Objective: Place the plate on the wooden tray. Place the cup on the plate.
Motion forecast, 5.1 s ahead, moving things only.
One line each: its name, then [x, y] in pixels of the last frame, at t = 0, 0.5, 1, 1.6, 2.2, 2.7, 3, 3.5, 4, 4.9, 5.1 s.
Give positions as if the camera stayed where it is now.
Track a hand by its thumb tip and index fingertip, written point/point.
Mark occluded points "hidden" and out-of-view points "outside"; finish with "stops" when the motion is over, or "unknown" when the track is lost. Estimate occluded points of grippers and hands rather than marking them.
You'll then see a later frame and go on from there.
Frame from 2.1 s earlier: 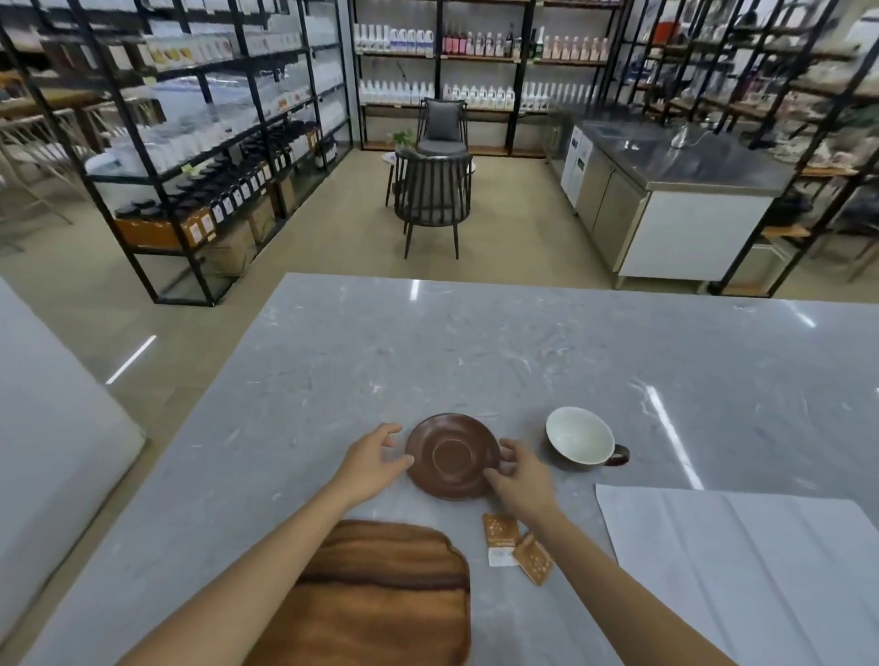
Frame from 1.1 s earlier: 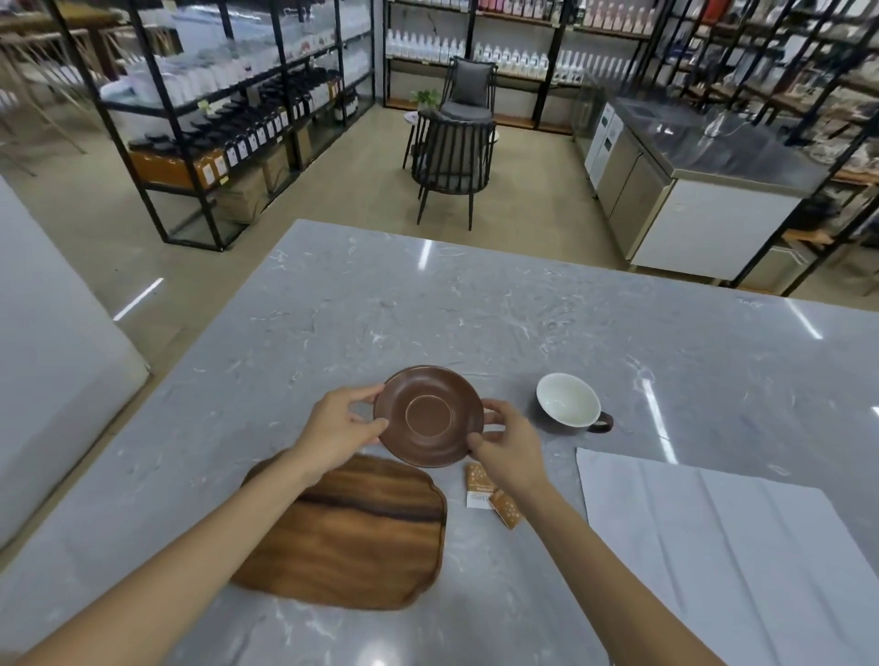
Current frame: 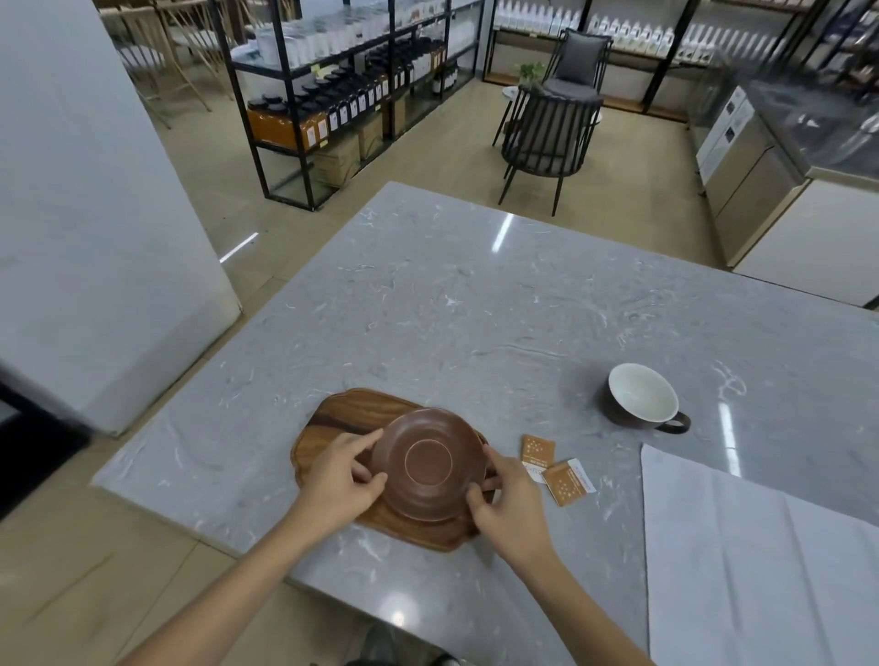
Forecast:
brown saucer plate: [429, 463] [426, 464] [412, 460] [411, 460] stops
brown cup with white interior: [641, 397] [641, 397] [641, 397] [641, 397] [641, 397] [642, 395] [637, 391] [638, 372] [580, 379] [406, 435] [401, 444]
left hand: [384, 478]/[383, 425] [385, 478]/[376, 420] [371, 478]/[365, 419] [368, 470]/[367, 421] [555, 404]/[552, 371] [626, 394]/[613, 380] [624, 396]/[606, 374] [613, 362]/[611, 340] [550, 367]/[553, 346] [380, 430]/[396, 396] [375, 437]/[391, 403]
right hand: [471, 486]/[474, 441] [466, 488]/[478, 443] [456, 484]/[465, 442] [453, 483]/[462, 444] [678, 427]/[675, 416] [684, 424]/[673, 422] [675, 425]/[670, 433] [643, 416]/[629, 432] [580, 430]/[561, 441] [382, 482]/[364, 492] [377, 493]/[360, 501]

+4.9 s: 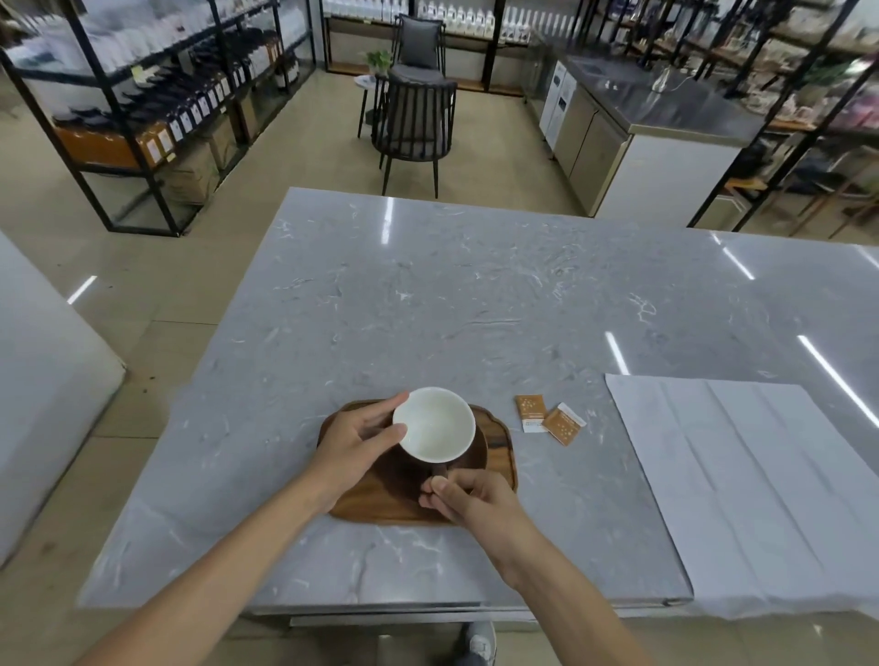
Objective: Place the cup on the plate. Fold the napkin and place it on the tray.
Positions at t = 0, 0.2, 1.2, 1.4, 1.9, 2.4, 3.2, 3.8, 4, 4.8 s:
brown cup with white interior: [434, 427] [432, 437] [438, 438] [438, 438] [437, 438] [439, 438] [445, 445] stops
left hand: [404, 432]/[409, 395] [402, 440]/[407, 402] [425, 475]/[413, 406] [425, 475]/[414, 406] [424, 470]/[405, 404] [424, 470]/[408, 403] [712, 624]/[721, 577] [735, 619]/[758, 600] [748, 590]/[745, 582] [857, 621]/[847, 584]
right hand: [431, 477]/[418, 493] [428, 489]/[415, 503] [458, 469]/[464, 409] [457, 472]/[463, 410] [456, 470]/[468, 410] [456, 469]/[472, 409] [743, 559]/[726, 545] [806, 627]/[789, 556] [842, 623]/[835, 548] outside

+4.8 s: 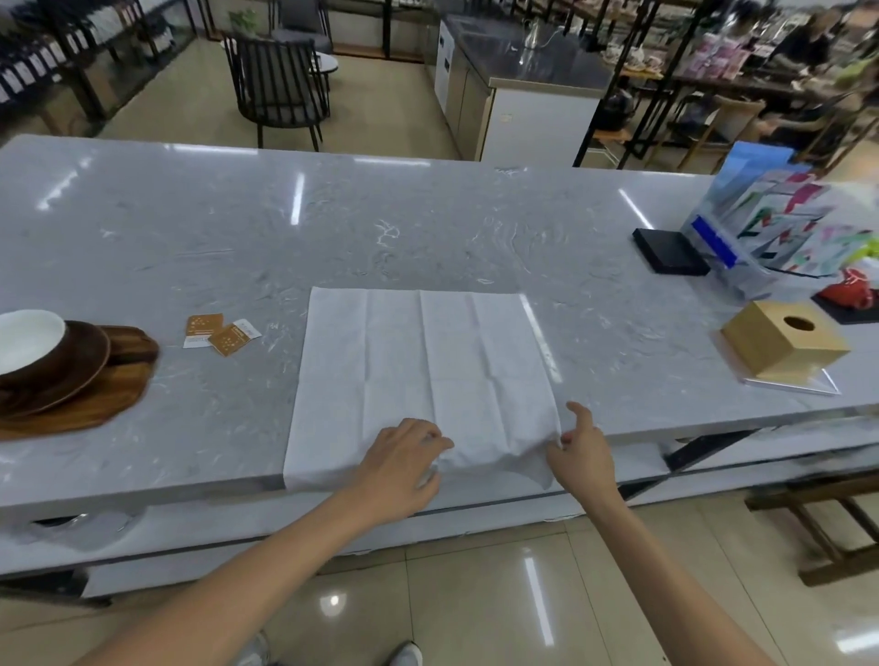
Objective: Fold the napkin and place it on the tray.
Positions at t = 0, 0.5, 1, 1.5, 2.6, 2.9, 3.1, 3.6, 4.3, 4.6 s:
white cloth napkin: [423, 380] [423, 380] [422, 384] [428, 375] [421, 360] [421, 363] [421, 365] [420, 364] [417, 277] [423, 234]
left hand: [437, 469]/[449, 442] [280, 505]/[256, 512] [299, 497]/[282, 499] [267, 478]/[288, 450] [309, 296]/[300, 315] [311, 306]/[302, 311] [311, 312]/[301, 302] [319, 310]/[320, 307] [296, 229]/[297, 219] [277, 210]/[281, 198]
right hand: [555, 445]/[572, 403] [541, 454]/[526, 437] [547, 419]/[526, 389] [602, 381]/[594, 380] [516, 296]/[514, 305] [518, 295]/[517, 303] [520, 301]/[524, 292] [508, 307]/[513, 301] [536, 231]/[533, 222] [569, 198]/[560, 195]

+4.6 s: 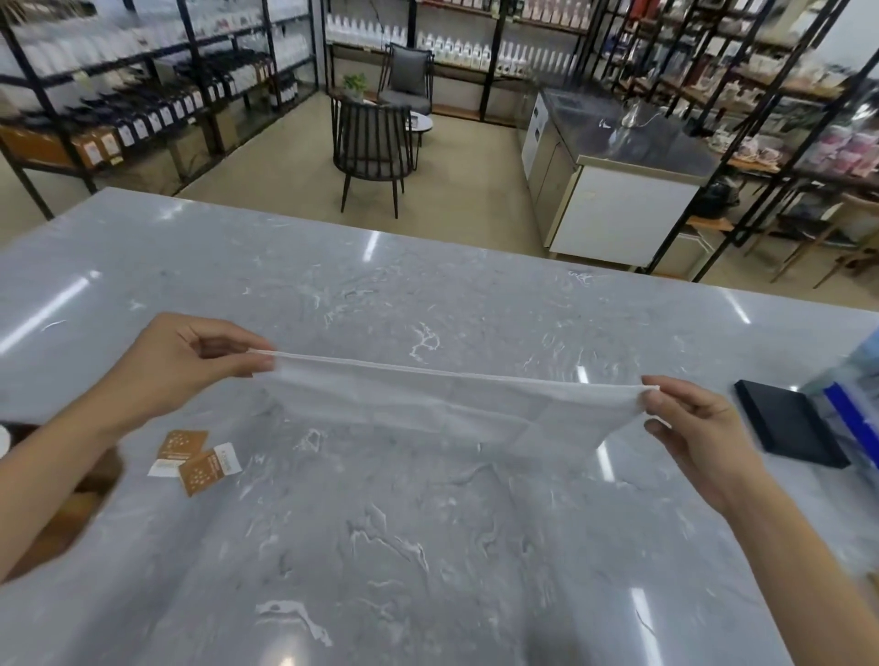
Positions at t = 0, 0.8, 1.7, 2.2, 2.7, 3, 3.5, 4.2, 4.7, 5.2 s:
white cloth napkin: [446, 405] [431, 485] [431, 494] [431, 494] [441, 502] [459, 493] [479, 442] [450, 482] stops
left hand: [261, 365]/[270, 349] [311, 417]/[310, 403] [348, 498]/[324, 456] [508, 456]/[531, 444] [541, 448]/[557, 446] [550, 412]/[566, 405] [463, 317]/[458, 316] [367, 486]/[378, 488] [388, 483]/[396, 477] [446, 437]/[455, 403]
right hand: [659, 402]/[645, 384] [542, 428]/[556, 412] [524, 508]/[551, 471] [564, 549]/[598, 542] [585, 533]/[587, 540] [626, 484]/[633, 488] [575, 336]/[575, 335] [511, 547]/[503, 535] [509, 552]/[497, 528] [507, 468]/[526, 436]

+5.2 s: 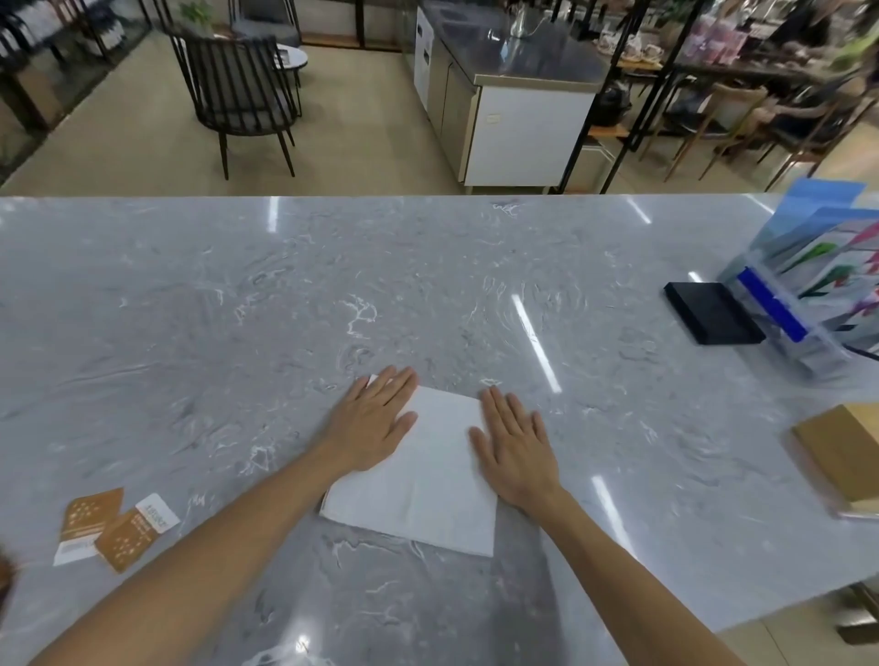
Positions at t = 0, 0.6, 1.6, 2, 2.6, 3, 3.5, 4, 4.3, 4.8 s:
white cloth napkin: [423, 470] [423, 470] [418, 478] [414, 466] [426, 465] [426, 465] [401, 480] [390, 475] [389, 475] [380, 466]
left hand: [409, 413]/[409, 375] [330, 527]/[351, 508] [337, 500]/[341, 478] [357, 429]/[353, 414] [389, 427]/[392, 402] [401, 447]/[393, 401] [401, 489]/[403, 470] [371, 591]/[397, 537] [375, 560]/[389, 518] [360, 514]/[376, 490]
right hand: [478, 428]/[490, 389] [479, 560]/[481, 542] [503, 517]/[499, 509] [488, 441]/[492, 425] [447, 447]/[463, 414] [480, 463]/[485, 419] [466, 538]/[446, 499] [454, 539]/[453, 533] [448, 517]/[438, 506] [434, 492]/[412, 476]

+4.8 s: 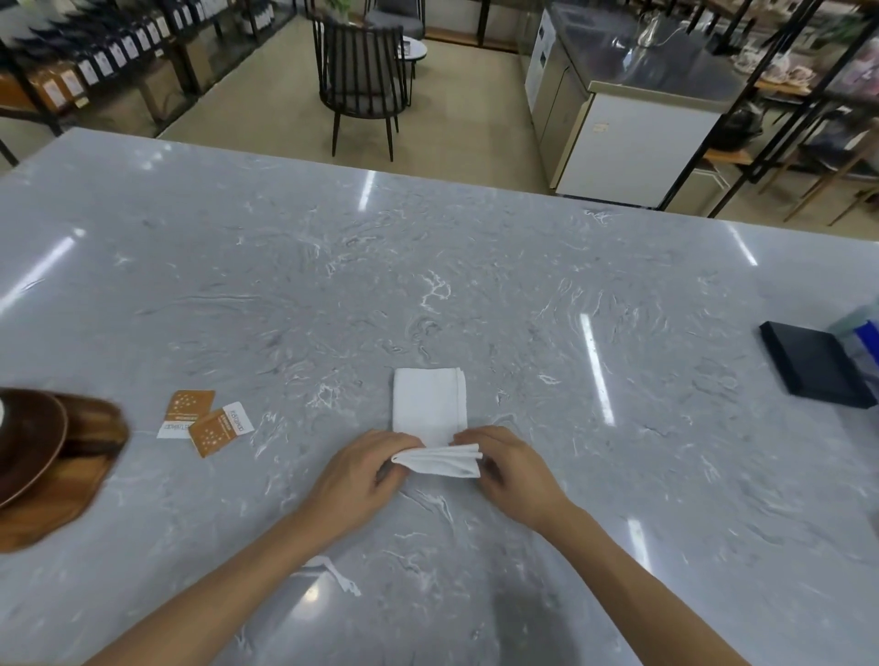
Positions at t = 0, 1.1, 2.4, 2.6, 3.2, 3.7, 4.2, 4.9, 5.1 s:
white cloth napkin: [431, 426] [435, 391] [436, 381] [437, 384] [435, 382] [436, 380] [424, 404] [350, 461] [281, 523]
left hand: [404, 463]/[423, 447] [401, 377]/[395, 383] [412, 415]/[426, 392] [419, 382]/[421, 381] [419, 374]/[423, 350] [423, 371]/[409, 337] [407, 401]/[390, 362] [326, 457]/[337, 439] [251, 509]/[267, 498]
right hand: [474, 466]/[456, 446] [463, 385]/[464, 394] [445, 410]/[446, 402] [457, 384]/[452, 375] [459, 371]/[463, 366] [456, 368]/[472, 361] [435, 400]/[446, 405] [369, 464]/[374, 445] [306, 537]/[303, 502]

